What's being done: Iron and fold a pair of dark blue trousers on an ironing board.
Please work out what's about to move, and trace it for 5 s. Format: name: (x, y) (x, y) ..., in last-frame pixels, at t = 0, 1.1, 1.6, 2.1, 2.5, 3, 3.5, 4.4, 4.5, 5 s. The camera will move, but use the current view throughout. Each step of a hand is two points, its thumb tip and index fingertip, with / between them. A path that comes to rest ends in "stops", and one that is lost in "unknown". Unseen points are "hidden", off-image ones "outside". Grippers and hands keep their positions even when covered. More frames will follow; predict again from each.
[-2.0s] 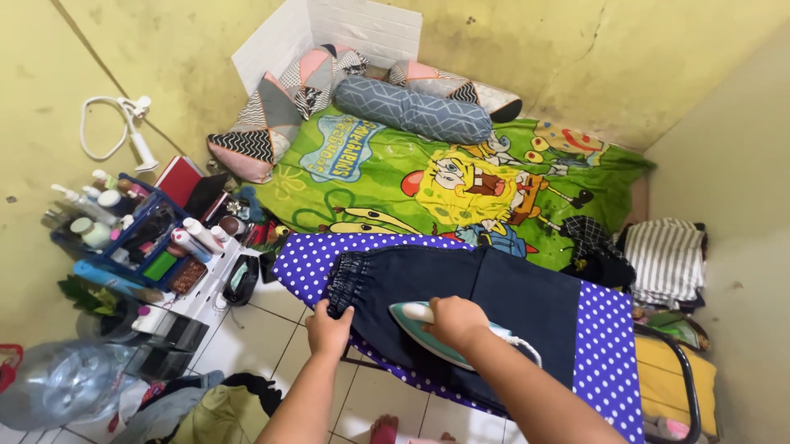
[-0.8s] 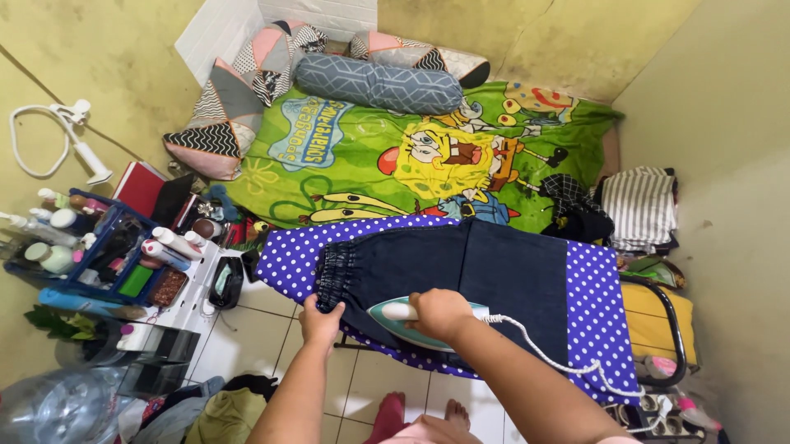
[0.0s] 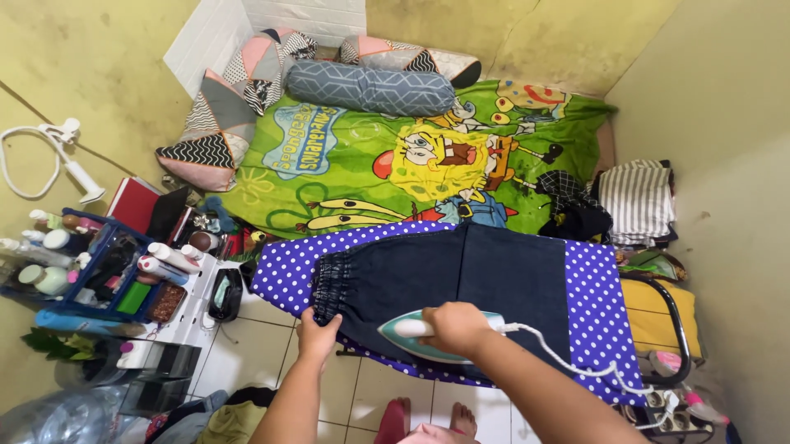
teal and white iron: (437, 334) (512, 303) (575, 322) (630, 336) (689, 352) (686, 350) (689, 340) stops
dark blue trousers: (447, 290) (447, 290) (447, 290) (447, 290) (447, 290) (447, 290) (447, 290) (475, 304) (486, 302) (487, 305)
left hand: (340, 315)/(315, 306) (337, 315)/(341, 288) (410, 305)/(412, 284) (543, 374)/(541, 349) (588, 381)/(590, 360) (617, 385)/(614, 363) (595, 367)/(593, 349) (514, 329)/(499, 301) (525, 326)/(511, 299) (488, 289)/(481, 289)
right hand: (421, 344)/(427, 326) (498, 295)/(510, 284) (562, 301)/(577, 296) (623, 312)/(639, 316) (691, 327)/(704, 329) (685, 329)/(702, 332) (643, 325)/(655, 315) (597, 294)/(588, 279) (612, 285)/(602, 267) (552, 270)/(556, 239)

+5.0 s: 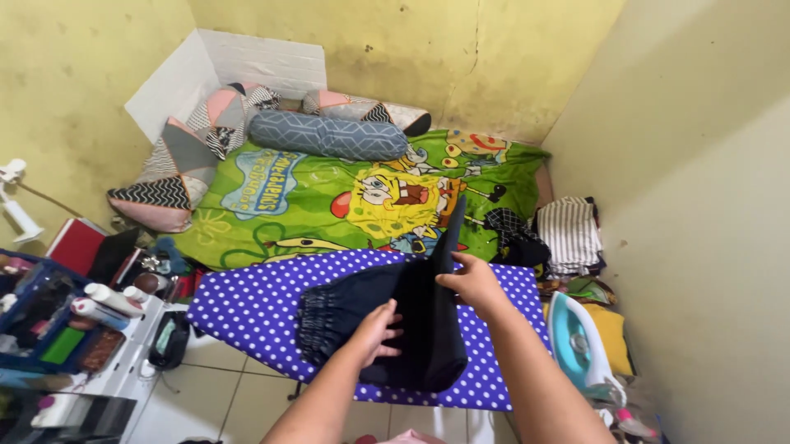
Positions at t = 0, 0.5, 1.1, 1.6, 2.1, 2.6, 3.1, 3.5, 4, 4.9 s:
dark blue trousers: (397, 318) (386, 311) (376, 316) (377, 318) (375, 324) (408, 345) (406, 335) (410, 344) (401, 343) (410, 335)
left hand: (392, 301)/(393, 304) (329, 303)/(345, 317) (332, 335)/(324, 319) (333, 331)/(287, 298) (328, 319)/(310, 309) (404, 392)/(385, 387) (346, 363)/(306, 351) (351, 286)/(342, 289) (342, 276)/(339, 284) (387, 272)/(380, 248)
right hand: (439, 278)/(447, 253) (337, 308)/(347, 283) (377, 334)/(386, 308) (415, 331)/(441, 328) (411, 353)/(421, 344) (464, 317)/(455, 292) (483, 293)/(495, 281) (470, 293)/(484, 303) (475, 288)/(489, 292) (455, 277)/(466, 261)

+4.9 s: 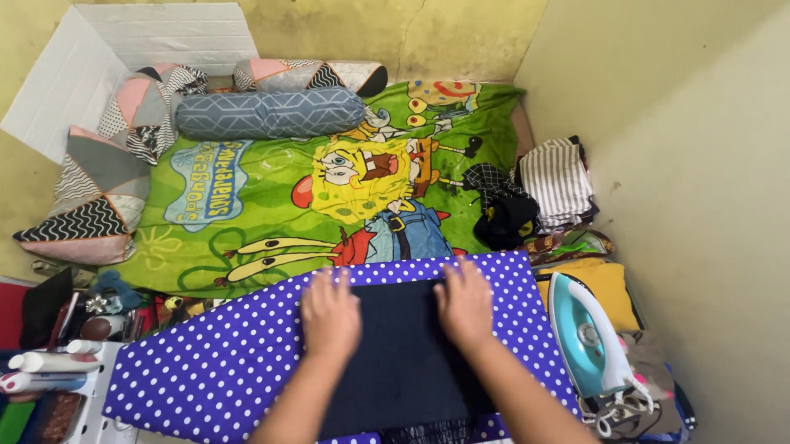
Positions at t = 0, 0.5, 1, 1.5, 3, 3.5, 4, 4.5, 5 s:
teal and white iron: (588, 334) (588, 334) (584, 333) (570, 324) (318, 349) (312, 335) (314, 329) (315, 346) (314, 350)
left hand: (355, 298)/(342, 269) (409, 348)/(377, 307) (368, 355)/(328, 324) (311, 401)/(301, 402) (315, 404)/(307, 404) (310, 405)/(302, 405) stops
right hand: (438, 287)/(448, 265) (411, 341)/(439, 297) (542, 307)/(563, 285) (576, 311)/(581, 301) (303, 347)/(324, 328) (296, 322)/(318, 307) (296, 310)/(321, 295) (302, 341)/(322, 320) (300, 349)/(320, 326)

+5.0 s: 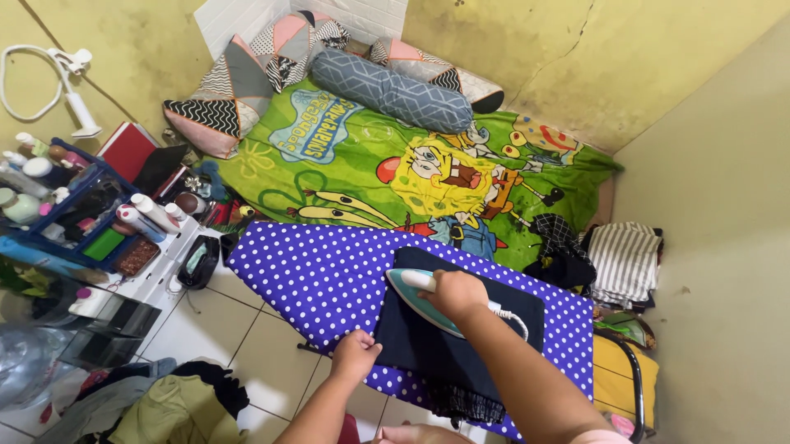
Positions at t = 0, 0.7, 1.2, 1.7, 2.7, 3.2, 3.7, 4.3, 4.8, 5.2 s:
teal and white iron: (437, 302) (435, 291) (458, 293) (521, 310) (545, 408) (529, 397) (550, 401) (551, 372) (555, 351) (550, 355)
left hand: (381, 345)/(372, 343) (380, 344)/(373, 343) (382, 343)/(374, 342) (386, 347)/(379, 346) (394, 361)/(391, 361) (388, 357)/(384, 357) stops
right hand: (418, 297)/(436, 287) (418, 276)/(438, 271) (442, 275)/(460, 272) (507, 291)/(524, 288) (529, 402)/(544, 388) (514, 395)/(533, 384) (534, 379)/(557, 385) (542, 353)/(561, 360) (550, 330)/(568, 334) (546, 336)/(562, 337)

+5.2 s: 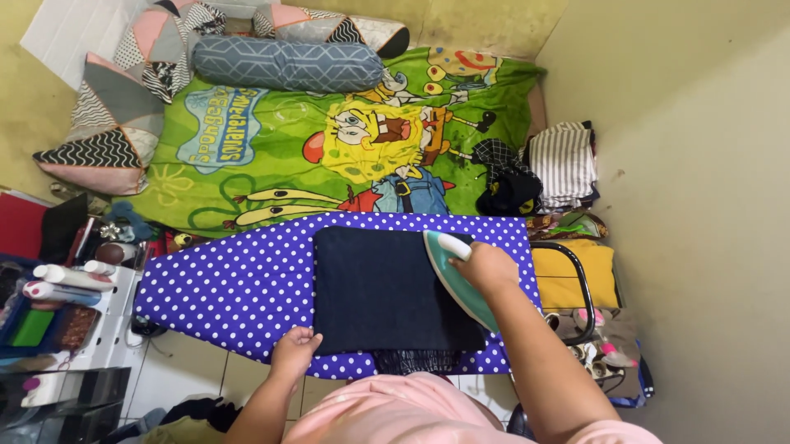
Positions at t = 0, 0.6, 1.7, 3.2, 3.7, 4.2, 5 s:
teal and white iron: (462, 277) (428, 312) (338, 301) (361, 303) (342, 289) (357, 263) (458, 271)
left hand: (321, 334)/(317, 335) (314, 334)/(315, 329) (271, 338)/(268, 342) (270, 334)/(269, 326) (310, 332)/(295, 328) (323, 337)/(336, 301) (340, 335)/(339, 301)
right hand: (452, 261)/(470, 257) (416, 318)/(426, 302) (318, 321)/(331, 305) (344, 319)/(356, 300) (320, 295)/(333, 282) (335, 266)/(349, 253) (446, 255)/(462, 250)

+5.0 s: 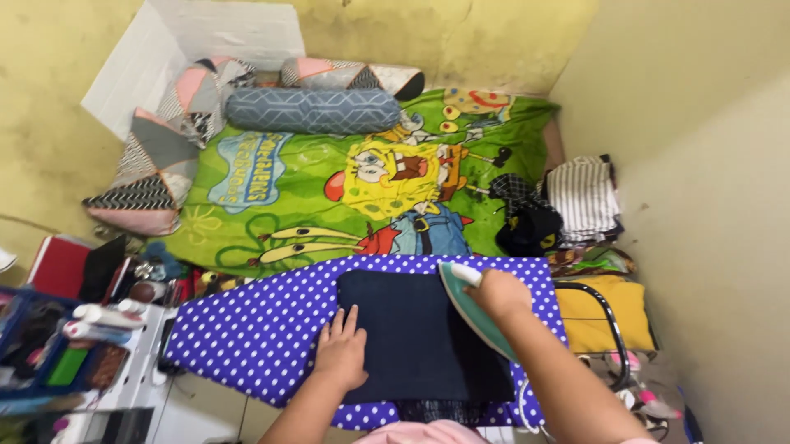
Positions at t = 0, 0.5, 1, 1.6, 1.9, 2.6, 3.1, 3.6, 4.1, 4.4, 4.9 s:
teal and white iron: (478, 307) (501, 353) (503, 341) (499, 324) (500, 365) (444, 402) (496, 395) (437, 383) (394, 369) (393, 364) (367, 346)
left hand: (360, 372)/(359, 338) (358, 367)/(365, 313) (357, 365)/(366, 312) (358, 364)/(366, 310) (357, 366)/(366, 312) (371, 345)/(369, 316) (368, 360)/(371, 319) (318, 365)/(318, 342) (319, 359)/(323, 329) (320, 359)/(319, 332) (341, 382)/(332, 383)
right hand: (466, 291)/(482, 285) (490, 328)/(511, 329) (500, 316)/(524, 322) (493, 297)/(511, 299) (490, 343)/(508, 337) (430, 415)/(437, 390) (481, 400)/(495, 378) (422, 392)/(432, 368) (380, 388)/(384, 363) (376, 375)/(386, 354) (347, 356)/(362, 338)

